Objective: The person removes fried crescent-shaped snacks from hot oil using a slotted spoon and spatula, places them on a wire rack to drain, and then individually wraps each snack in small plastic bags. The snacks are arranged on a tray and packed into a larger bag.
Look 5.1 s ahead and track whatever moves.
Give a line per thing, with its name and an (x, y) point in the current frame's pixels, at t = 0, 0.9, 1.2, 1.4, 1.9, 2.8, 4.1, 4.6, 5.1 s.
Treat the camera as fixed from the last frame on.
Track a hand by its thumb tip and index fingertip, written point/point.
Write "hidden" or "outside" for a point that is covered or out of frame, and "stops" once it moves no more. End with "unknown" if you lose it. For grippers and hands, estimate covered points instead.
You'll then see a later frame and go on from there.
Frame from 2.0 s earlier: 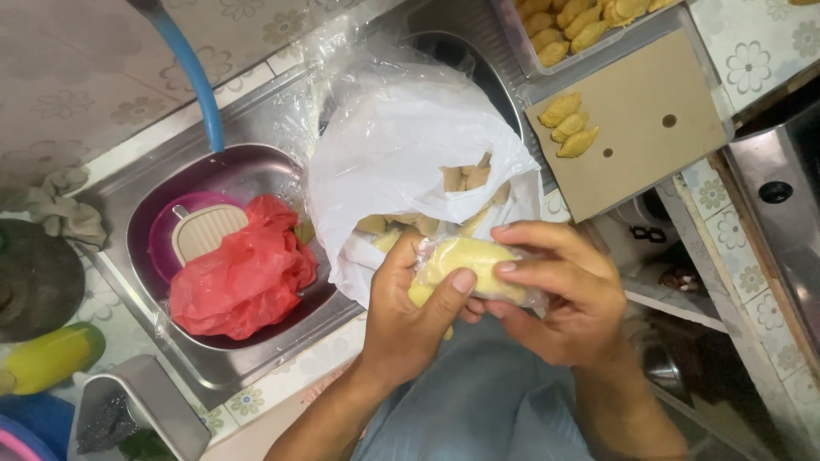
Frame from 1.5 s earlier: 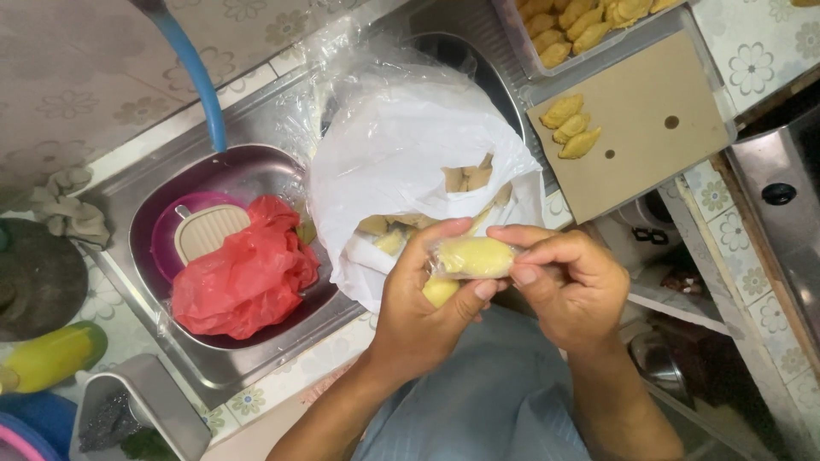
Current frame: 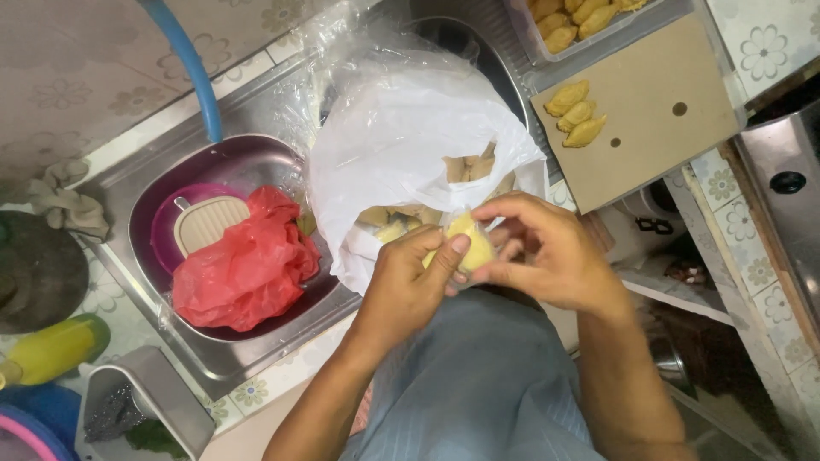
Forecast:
yellow crescent pastry: (432, 260) hidden hidden hidden hidden (398, 271) (411, 293) stops
yellow crescent pastry: (471, 243) hidden hidden hidden hidden (463, 270) (467, 250) (466, 245) (459, 255)
small clear plastic wrapper: (469, 246) hidden hidden hidden hidden (465, 274) (465, 255) (466, 249) (460, 257)
left hand: (473, 236)/(470, 274) (459, 283)/(441, 219) (437, 295)/(457, 278) (435, 304)/(464, 286) (428, 315)/(437, 294) (445, 257)/(442, 253) (416, 246)/(417, 257) (405, 240)/(405, 247) (406, 238)/(405, 252)
right hand: (475, 278)/(477, 220) (509, 204)/(500, 203) (489, 216)/(498, 218) (453, 237)/(446, 231) (394, 255)/(389, 237) (477, 287)/(455, 238) (523, 254)/(469, 224) (522, 307)/(493, 222) (513, 275)/(493, 256)

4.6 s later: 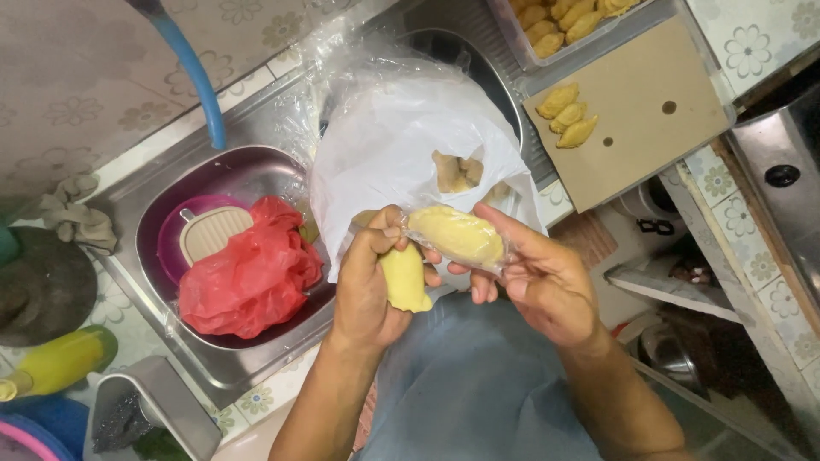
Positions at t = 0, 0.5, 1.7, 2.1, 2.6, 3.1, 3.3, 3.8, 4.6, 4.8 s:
yellow crescent pastry: (405, 278) (404, 279) (411, 269) (420, 279) (416, 277) (419, 281) (422, 281) (429, 263) (406, 263) (407, 288)
yellow crescent pastry: (457, 234) (450, 244) (457, 260) (479, 256) (467, 257) (464, 260) (471, 266) (455, 255) (431, 256) (425, 258)
small clear plastic wrapper: (457, 238) (452, 246) (473, 267) (483, 257) (481, 256) (479, 259) (480, 268) (486, 265) (476, 216) (478, 197)
left hand: (399, 233)/(399, 239) (399, 229)/(399, 243) (461, 245)/(447, 235) (480, 284)/(456, 211) (484, 273)/(462, 232) (481, 262)/(467, 239) (484, 270)/(469, 249) (479, 263)/(467, 224) (438, 262)/(447, 218) (414, 258)/(445, 214)
right hand: (513, 292)/(482, 211) (503, 261)/(483, 244) (501, 253)/(500, 254) (538, 230)/(533, 231) (540, 248)/(551, 231) (509, 270)/(509, 266) (517, 249)/(516, 252) (516, 239)/(511, 242) (532, 157)/(528, 157) (536, 115)/(533, 115)

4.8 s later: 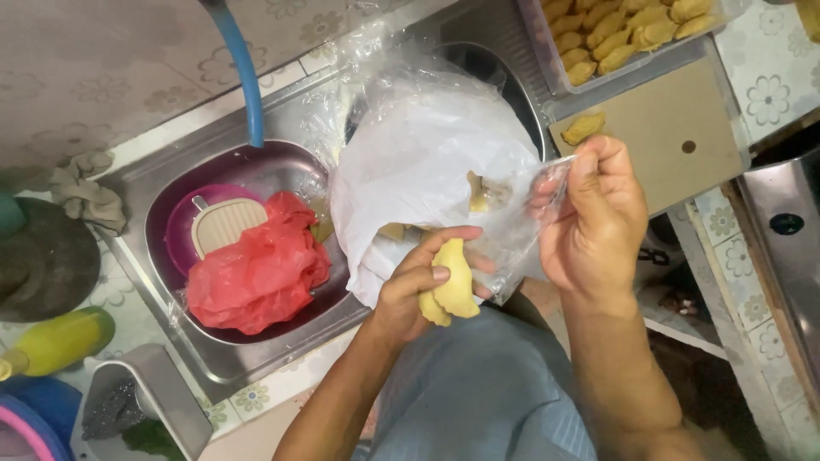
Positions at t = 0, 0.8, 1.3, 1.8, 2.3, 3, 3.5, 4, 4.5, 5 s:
white plastic bag: (433, 182) (430, 200) (445, 199) (442, 197) (437, 192) (447, 189) stops
yellow crescent pastry: (433, 305) (381, 212) (373, 204) (346, 220) (342, 223) (406, 275) (414, 288) (425, 304) (429, 316) (442, 324)
yellow crescent pastry: (454, 277) (393, 201) (387, 197) (357, 210) (356, 211) (423, 266) (458, 297) (439, 297) (399, 271) (432, 278)
yellow crescent pastry: hidden hidden hidden hidden hidden (470, 268) (496, 273) (492, 264) (520, 257) (498, 260)
small clear plastic wrapper: hidden hidden hidden hidden hidden (470, 275) (496, 281) (489, 276) (506, 276) (489, 288)
left hand: (446, 276)/(476, 234) (418, 218)/(413, 153) (411, 213)/(408, 152) (381, 225)/(364, 172) (380, 226)/(346, 154) (456, 265)/(450, 253) (473, 277)/(481, 255) (470, 281)/(471, 290) (431, 283)/(429, 283) (475, 292)/(470, 288)
right hand: (591, 152)/(585, 150) (464, 143)/(467, 135) (419, 227)/(410, 196) (442, 231)/(449, 220) (384, 235)/(391, 221) (489, 280)/(469, 247) (491, 287)/(494, 254) (497, 290)/(505, 236) (540, 269)/(500, 217) (501, 279)/(466, 210)

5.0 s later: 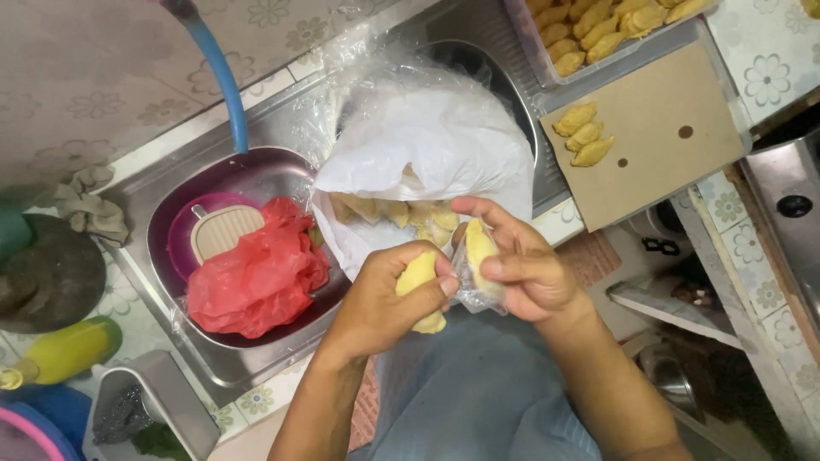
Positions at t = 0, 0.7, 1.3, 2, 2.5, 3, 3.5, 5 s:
yellow crescent pastry: (428, 319) (375, 269) (353, 128) (347, 204) (375, 281) (425, 310) (419, 303) (446, 302)
yellow crescent pastry: (416, 274) (366, 214) (334, 75) (353, 156) (361, 243) (405, 273) (436, 303) (465, 303)
yellow crescent pastry: (482, 254) (469, 200) (436, 230) (436, 246) (436, 255) (504, 280) (547, 275) (539, 278)
yellow crescent pastry: hidden hidden hidden hidden (390, 227) (441, 252) (470, 271) (487, 254)
small clear plastic wrapper: (474, 282) (430, 225) (323, 36) hidden hidden hidden hidden hidden
small clear plastic wrapper: hidden hidden hidden hidden (391, 228) (446, 259) (476, 275) (488, 257)
left hand: (459, 286)/(455, 283) (406, 234)/(407, 230) (372, 68)/(338, 37) (378, 129)/(387, 108) (388, 245)/(390, 238) (447, 268)/(437, 248) (477, 302)/(457, 259) (500, 302)/(465, 222)
right hand: (484, 273)/(450, 205) (488, 173)/(438, 144) (402, 209)/(407, 213) (339, 213)/(365, 211) (401, 247)/(407, 233) (463, 279)/(472, 259) (493, 300)/(500, 241) (497, 258)/(505, 255)

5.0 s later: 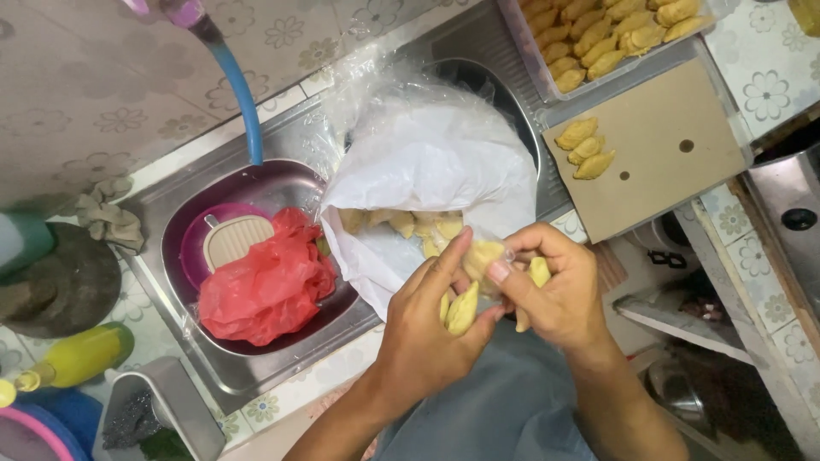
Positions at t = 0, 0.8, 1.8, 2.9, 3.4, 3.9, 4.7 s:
yellow crescent pastry: (445, 307) (420, 321) (411, 327) (376, 320) (392, 313) (434, 346) (442, 343)
yellow crescent pastry: (463, 309) (428, 299) (406, 302) (366, 291) (378, 290) (406, 317) (413, 310)
yellow crescent pastry: (534, 284) (529, 303) (511, 142) hidden (468, 272) (521, 313) (518, 301)
yellow crescent pastry: (484, 261) (446, 258) (430, 285) (378, 270) (391, 268) (427, 299) (443, 292)
yellow crescent pastry: hidden hidden hidden hidden (417, 233) (464, 277) (466, 255)
small clear plastic wrapper: (486, 264) (492, 264) (462, 89) hidden hidden hidden hidden
small clear plastic wrapper: hidden hidden hidden hidden (418, 236) (468, 285) (470, 263)
left hand: (497, 308)/(463, 230) (449, 265)/(458, 235) (432, 303)/(449, 271) (384, 277)/(390, 263) (398, 281)/(406, 257) (440, 335)/(448, 288) (455, 319)/(466, 270)
right hand: (493, 265)/(502, 262) (521, 235)/(506, 241) (495, 75)/(487, 74) (391, 224)/(390, 219) (440, 231)/(436, 231) (507, 279)/(506, 290) (486, 281)/(485, 235)

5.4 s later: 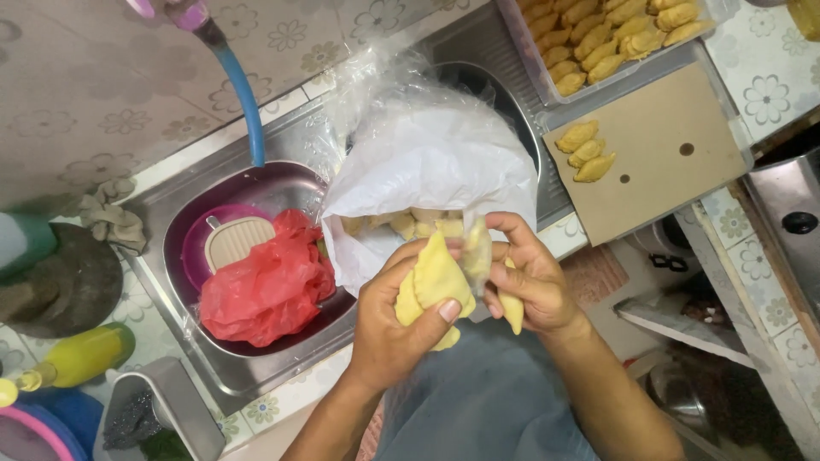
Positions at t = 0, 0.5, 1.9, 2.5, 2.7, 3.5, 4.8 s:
yellow crescent pastry: (441, 336) (431, 331) (433, 326) (430, 335) (439, 335) (438, 312) (431, 335)
yellow crescent pastry: (511, 300) (499, 299) (535, 310) (522, 301) (520, 297) (518, 272) (509, 276)
yellow crescent pastry: (441, 275) (447, 268) (421, 261) (411, 277) (428, 286) (432, 253) (457, 292)
yellow crescent pastry: (477, 251) (480, 246) (477, 273) (461, 264) (475, 265) (473, 252) (490, 231)
small clear plastic wrapper: (477, 259) (480, 259) (477, 278) (466, 268) (477, 271) (479, 264) (485, 236)
left hand: (455, 301)/(460, 252) (457, 286)/(458, 289) (417, 284)/(445, 233) (406, 307)/(427, 251) (429, 313)/(449, 254) (433, 275)/(451, 226) (463, 322)/(470, 298)
right hand: (493, 271)/(481, 230) (494, 252)/(456, 242) (481, 309)/(499, 273) (494, 274)/(501, 276) (508, 263)/(510, 271) (469, 286)/(479, 221) (529, 232)/(507, 235)

